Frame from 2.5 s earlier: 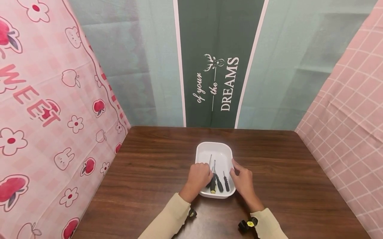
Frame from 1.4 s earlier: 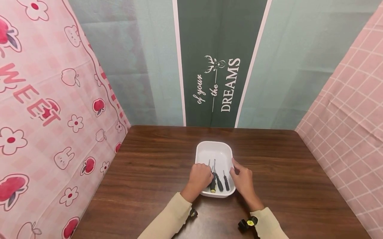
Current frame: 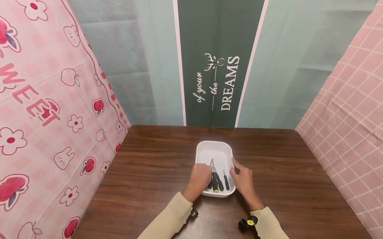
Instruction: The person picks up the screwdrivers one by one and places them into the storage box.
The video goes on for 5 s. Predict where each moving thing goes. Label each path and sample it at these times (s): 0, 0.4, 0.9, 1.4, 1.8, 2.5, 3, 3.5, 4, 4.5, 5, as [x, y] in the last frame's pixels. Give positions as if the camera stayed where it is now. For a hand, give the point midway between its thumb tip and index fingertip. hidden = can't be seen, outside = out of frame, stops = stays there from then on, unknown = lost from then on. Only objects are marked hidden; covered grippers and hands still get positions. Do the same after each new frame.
left hand: [210, 175] [211, 175] [212, 174] [213, 175] [213, 173] [209, 164] [199, 160] [191, 164] [189, 171] [193, 173] [194, 176]

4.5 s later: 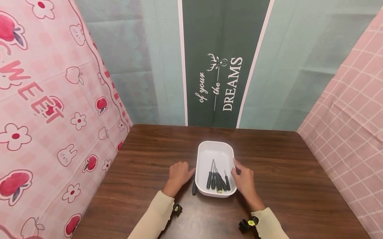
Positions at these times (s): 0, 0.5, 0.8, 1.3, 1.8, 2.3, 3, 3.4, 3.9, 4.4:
black-handled screwdriver with long silver shaft: [194, 183] [194, 183] [195, 183] [194, 181] [193, 180] [192, 179] [190, 174] [191, 172] stops

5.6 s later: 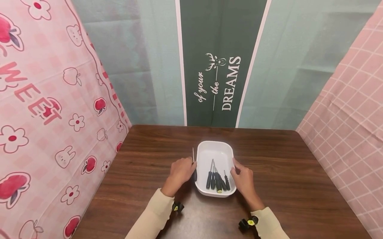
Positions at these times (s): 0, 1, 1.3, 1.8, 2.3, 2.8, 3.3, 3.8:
black-handled screwdriver with long silver shaft: [194, 167] [202, 169] [204, 169] [209, 168] [214, 170] [216, 173] [215, 175] [215, 179]
left hand: [196, 167] [206, 170] [207, 170] [212, 169] [218, 173] [218, 175] [219, 177] [218, 179]

